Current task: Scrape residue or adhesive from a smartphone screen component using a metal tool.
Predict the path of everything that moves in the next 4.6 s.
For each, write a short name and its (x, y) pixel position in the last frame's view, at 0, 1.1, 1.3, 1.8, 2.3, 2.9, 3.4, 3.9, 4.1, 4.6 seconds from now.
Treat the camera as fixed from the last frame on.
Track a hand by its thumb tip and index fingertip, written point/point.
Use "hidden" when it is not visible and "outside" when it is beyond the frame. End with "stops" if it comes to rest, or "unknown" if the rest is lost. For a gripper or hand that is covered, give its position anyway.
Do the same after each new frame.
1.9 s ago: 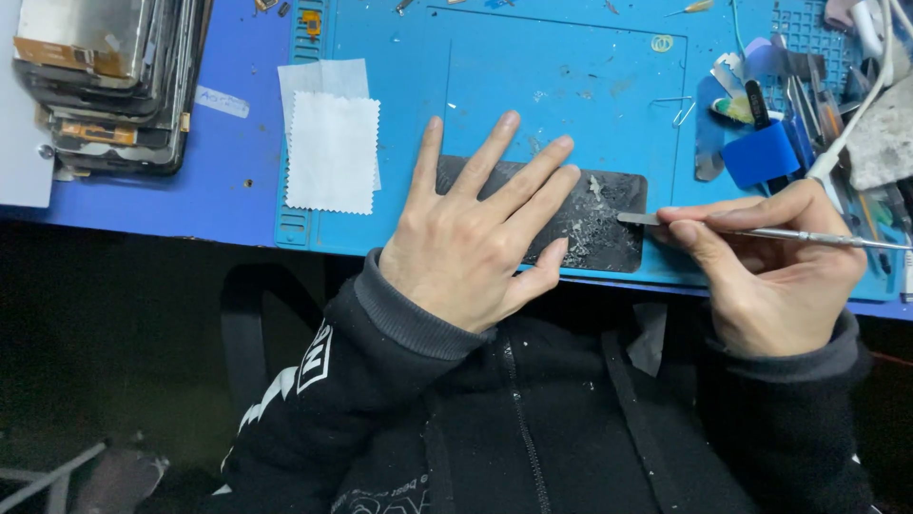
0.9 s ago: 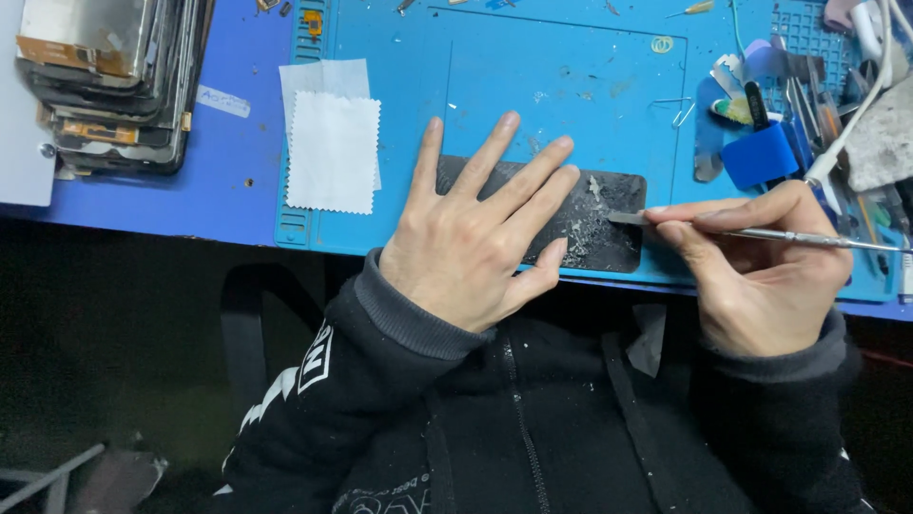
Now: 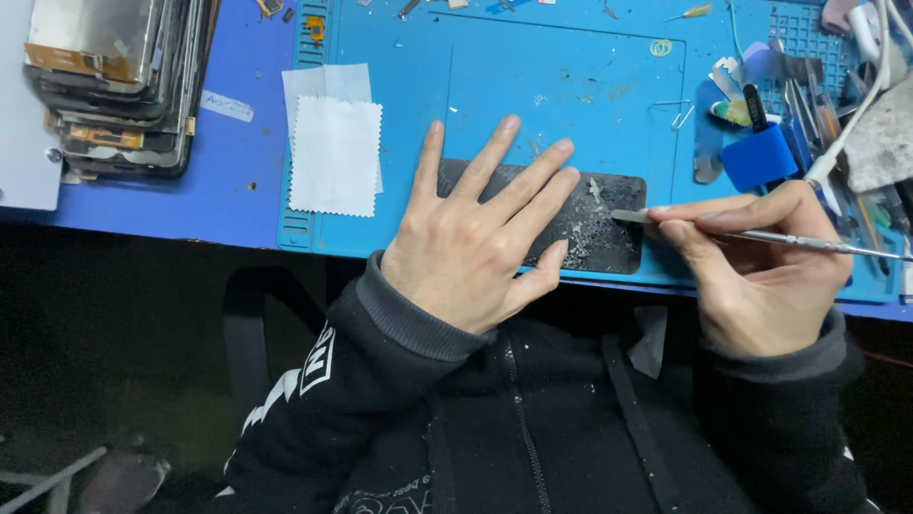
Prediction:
metal scraper tool: (762, 237) (768, 236) (762, 236) (763, 238) (781, 237) (785, 236) (789, 215) (775, 187) (783, 189) (792, 187)
right hand: (679, 216)/(724, 218) (687, 214)/(737, 219) (678, 216)/(721, 228) (678, 216)/(722, 231) (679, 223)/(713, 229) (682, 225)/(717, 229) (684, 215)/(719, 196) (699, 201)/(742, 173) (695, 197)/(729, 181) (724, 175)/(768, 165)

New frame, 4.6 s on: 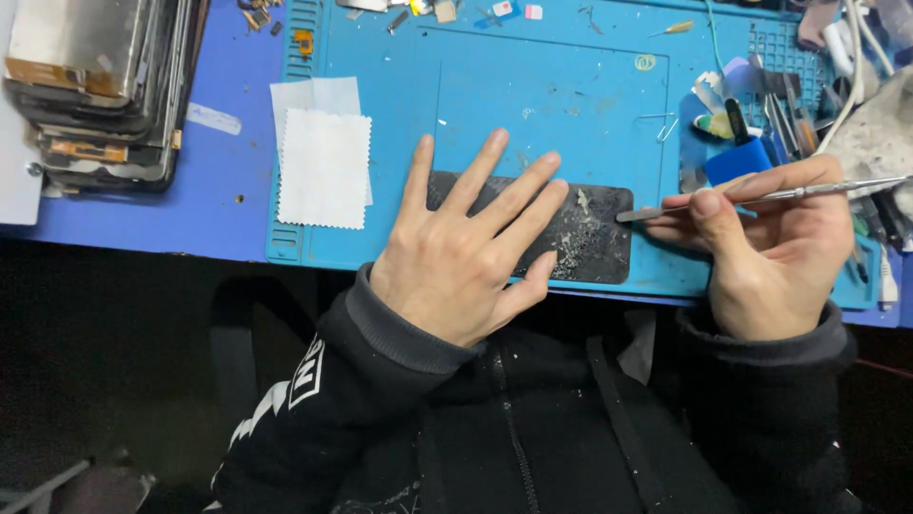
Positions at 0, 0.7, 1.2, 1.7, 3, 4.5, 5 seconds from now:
metal scraper tool: (770, 197) (750, 210) (752, 212) (746, 213) (746, 218) (737, 240) (727, 236)
right hand: (705, 186)/(748, 177) (689, 197)/(739, 187) (690, 197)/(734, 190) (680, 206)/(725, 192) (679, 206)/(726, 196) (667, 219)/(714, 225) (657, 221)/(710, 219)

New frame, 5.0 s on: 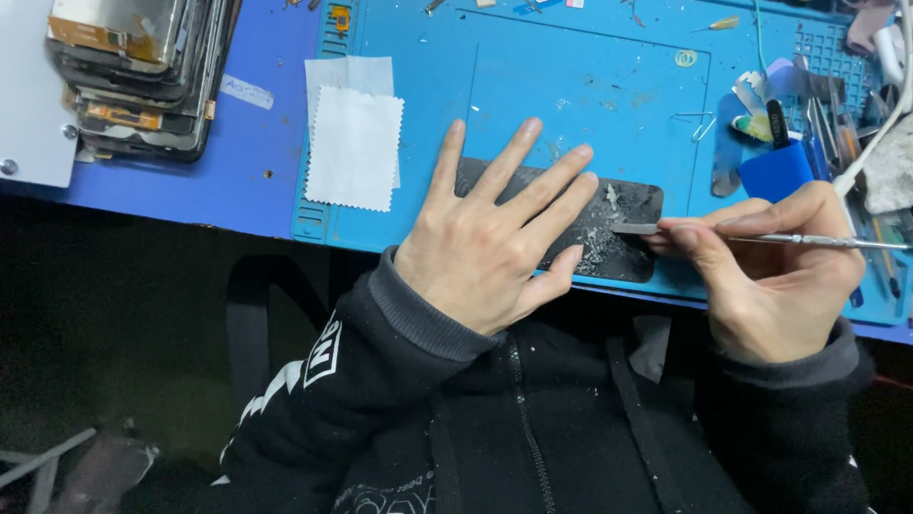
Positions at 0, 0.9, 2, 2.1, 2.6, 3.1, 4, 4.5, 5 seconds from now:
metal scraper tool: (769, 238) (775, 236) (778, 259) (771, 258) (759, 262) (768, 261) (763, 261) (764, 263) (757, 256)
right hand: (693, 218)/(751, 219) (702, 215)/(753, 215) (697, 231)/(761, 239) (691, 229)/(753, 240) (677, 232)/(732, 247) (691, 229)/(745, 246) (685, 229)/(743, 240) (684, 234)/(739, 243) (673, 229)/(724, 237)

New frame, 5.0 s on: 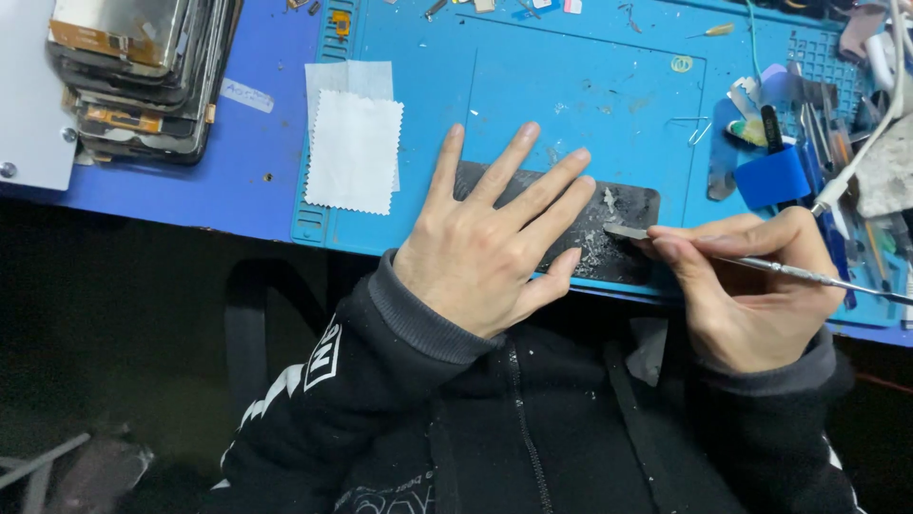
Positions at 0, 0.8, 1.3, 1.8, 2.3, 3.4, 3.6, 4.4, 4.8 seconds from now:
metal scraper tool: (755, 263) (784, 271) (769, 257) (782, 266) (778, 261) (761, 254) (761, 257) (763, 269) (753, 264)
right hand: (672, 235)/(722, 243) (684, 248)/(730, 256) (672, 247)/(703, 251) (686, 251)/(724, 256) (687, 236)/(736, 259) (678, 231)/(729, 236) (685, 233)/(736, 237) (684, 242)/(739, 248) (670, 235)/(726, 246)

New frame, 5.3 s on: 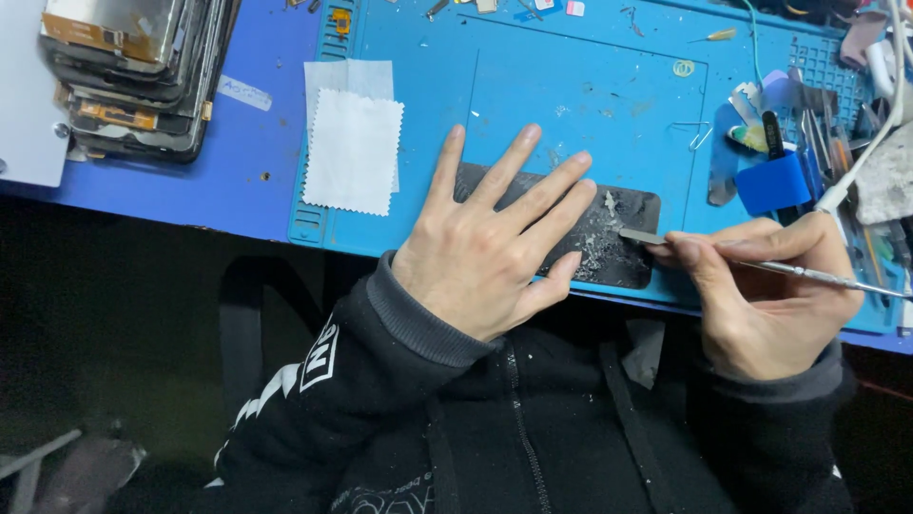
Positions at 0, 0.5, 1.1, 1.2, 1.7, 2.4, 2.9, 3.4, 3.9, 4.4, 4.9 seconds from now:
metal scraper tool: (769, 266) (766, 271) (761, 271) (761, 272) (762, 271) (762, 276) (775, 275) (768, 271) (760, 277) (784, 279) (776, 275)
right hand: (695, 232)/(741, 239) (691, 233)/(742, 246) (687, 234)/(734, 243) (685, 234)/(737, 244) (686, 234)/(737, 244) (688, 238)/(745, 247) (675, 242)/(720, 257) (674, 242)/(711, 254) (676, 242)/(715, 263) (688, 241)/(722, 259) (681, 238)/(719, 254)

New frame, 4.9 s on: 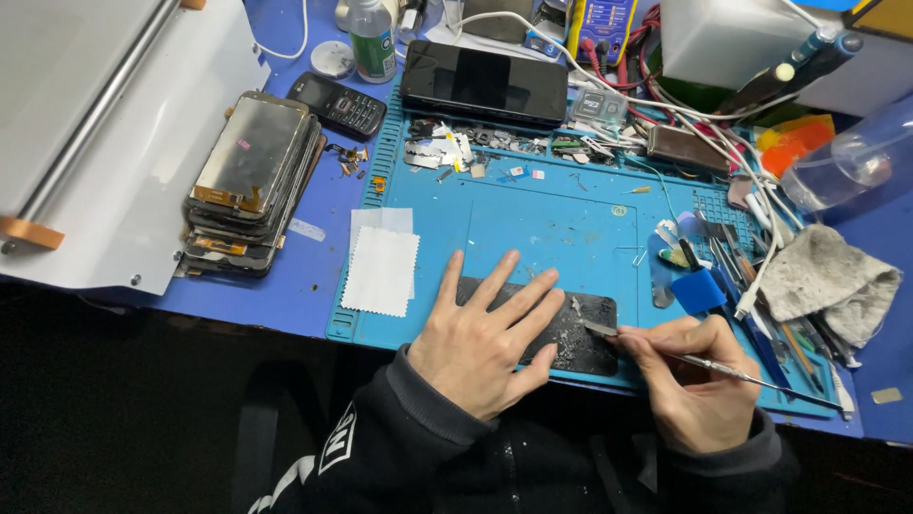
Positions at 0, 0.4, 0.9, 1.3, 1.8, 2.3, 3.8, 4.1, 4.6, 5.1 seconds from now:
metal scraper tool: (708, 366) (705, 360) (717, 363) (712, 361) (720, 360) (713, 354) (711, 344) (697, 348) stops
right hand: (633, 339)/(662, 350) (630, 336)/(660, 346) (640, 337)/(673, 348) (635, 337)/(665, 346) (651, 336)/(677, 333) (637, 334)/(662, 335) (660, 327)/(695, 324) (642, 329)/(682, 328) (638, 335)/(676, 343) (642, 334)/(675, 334)

